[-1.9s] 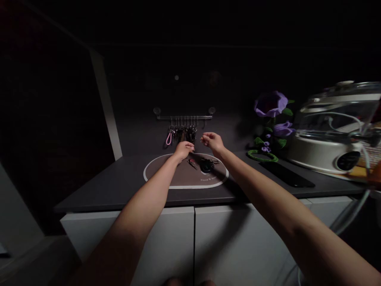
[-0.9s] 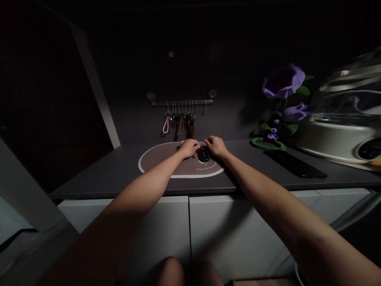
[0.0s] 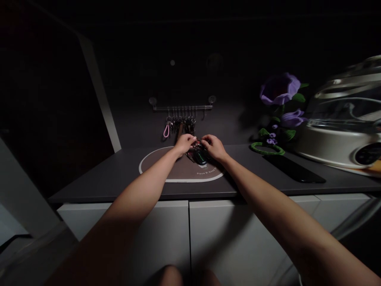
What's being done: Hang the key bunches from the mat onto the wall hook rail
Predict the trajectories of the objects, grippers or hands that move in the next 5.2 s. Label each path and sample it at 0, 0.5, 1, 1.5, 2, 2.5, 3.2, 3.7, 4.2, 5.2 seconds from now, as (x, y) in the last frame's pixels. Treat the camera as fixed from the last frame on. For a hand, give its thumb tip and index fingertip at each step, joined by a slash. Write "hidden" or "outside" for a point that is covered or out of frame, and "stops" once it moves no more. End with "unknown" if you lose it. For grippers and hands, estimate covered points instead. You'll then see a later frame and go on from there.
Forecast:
key bunch with black car fob: (199, 155) (198, 153) (198, 153) (193, 151) (194, 148) (197, 133) stops
left hand: (197, 137)/(197, 141) (197, 134)/(198, 137) (197, 133)/(198, 138) (196, 128)/(197, 133) (196, 126)/(197, 130) (184, 123)/(187, 127) (182, 125)/(185, 128) (181, 127)/(184, 129) (185, 136)/(186, 136) (188, 154)/(187, 152)
right hand: (203, 141)/(201, 140) (201, 140)/(197, 133) (201, 138)/(201, 138) (200, 136)/(198, 135) (199, 132)/(199, 133) (200, 117)/(201, 120) (201, 115)/(199, 117) (201, 118)/(200, 119) (202, 125)/(201, 123) (192, 152)/(193, 150)

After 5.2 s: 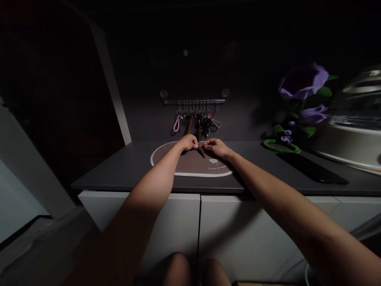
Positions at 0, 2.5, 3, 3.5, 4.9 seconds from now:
key bunch with pink loop: (177, 124) (177, 124) (177, 124) (177, 124) (189, 123)
red-headed key: (201, 149) (219, 119) (220, 116) (220, 116) hidden
left hand: (199, 149)/(197, 147) (206, 148)/(204, 148) (204, 136)/(195, 117) (185, 161)/(168, 132) (189, 110)/(190, 116)
right hand: (203, 148)/(204, 146) (219, 112)/(220, 115) (214, 128)/(220, 115) (210, 151)/(218, 130) unknown

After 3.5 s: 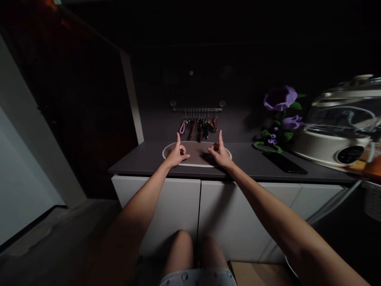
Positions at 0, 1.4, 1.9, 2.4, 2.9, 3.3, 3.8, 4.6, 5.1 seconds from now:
key bunch with pink loop: (182, 127) (193, 127) (189, 133) (186, 139) (183, 145) (180, 147) (179, 147) stops
key bunch with black car fob: (207, 129) hidden hidden hidden (208, 147) (207, 149) hidden hidden (207, 145)
red-headed key: (215, 122) hidden hidden hidden (212, 138) (215, 143) (218, 148) stops
key bunch with brown strap: (193, 129) (197, 129) (198, 119) (197, 129) (190, 154) stops
left hand: (189, 156)/(177, 134) (193, 117)/(193, 121) (191, 112)/(195, 114) (195, 118)/(195, 118) (182, 148)/(187, 144) (181, 148)/(184, 142) (175, 134)/(174, 149) (183, 132)/(181, 137) (181, 142)/(182, 143)

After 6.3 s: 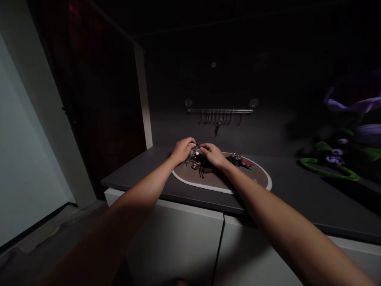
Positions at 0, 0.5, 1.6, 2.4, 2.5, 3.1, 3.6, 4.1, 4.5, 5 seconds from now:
left hand: (194, 144)/(197, 144) (195, 143)/(199, 140) (197, 146)/(200, 140) (198, 143)/(199, 143) (198, 143)/(199, 144) (196, 141)/(197, 144) (195, 140)/(197, 144) (195, 145)/(195, 152) stops
right hand: (201, 149)/(198, 147) (200, 147)/(201, 147) (206, 140)/(207, 142) (204, 141)/(205, 142) (204, 142)/(205, 142) (201, 144)/(203, 144) (201, 144)/(202, 145) (217, 140)/(216, 141) (219, 129)/(223, 130) (216, 125)/(223, 129)

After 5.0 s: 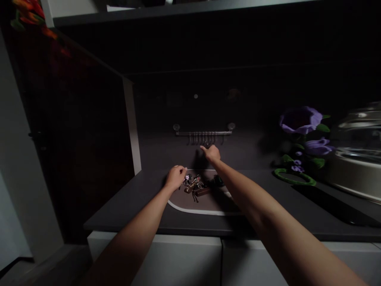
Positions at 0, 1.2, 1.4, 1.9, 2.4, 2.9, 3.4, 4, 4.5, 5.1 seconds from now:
left hand: (186, 168)/(186, 173) (198, 169)/(190, 179) (182, 159)/(181, 180) (173, 166)/(174, 187) (188, 160)/(187, 166) (181, 169)/(184, 169) (189, 176)/(187, 174) (187, 170)/(187, 173) (185, 163)/(186, 165) (186, 166)/(188, 163)
right hand: (202, 146)/(208, 148) (219, 165)/(226, 180) (235, 155)/(240, 177) (239, 165)/(243, 187) (213, 161)/(211, 169) (194, 167)/(192, 164) (194, 173)/(192, 171) (194, 173)/(191, 172) (191, 168)/(188, 167) (192, 163)/(191, 163)

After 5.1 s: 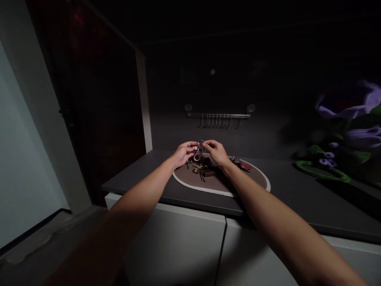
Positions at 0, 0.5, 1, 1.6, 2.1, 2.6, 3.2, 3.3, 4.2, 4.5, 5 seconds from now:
key bunch with pink loop: (198, 153) (195, 158) (195, 152) (198, 131) (196, 132) (199, 134) stops
small silver key bunch: (189, 164) (189, 164) (189, 164) (189, 164) (189, 164) (189, 164) (189, 164) (189, 164) (190, 163) (193, 159) (192, 154)
left hand: (196, 147)/(198, 144) (199, 144)/(197, 146) (198, 141)/(197, 143) (187, 142)/(189, 146) (186, 142)/(188, 146) (186, 142)/(187, 145) (188, 149)/(190, 149) (189, 152)/(191, 152) (193, 160)/(191, 161) (196, 154)/(194, 155) (192, 147)/(191, 147)
right hand: (202, 144)/(202, 145) (200, 145)/(200, 145) (202, 143)/(204, 144) (204, 122)/(202, 125) (202, 123)/(201, 125) (203, 131)/(204, 130) (203, 148)/(202, 145) (203, 152)/(201, 149) (200, 157)/(197, 158) (199, 158)/(197, 158) (195, 152)/(195, 151)

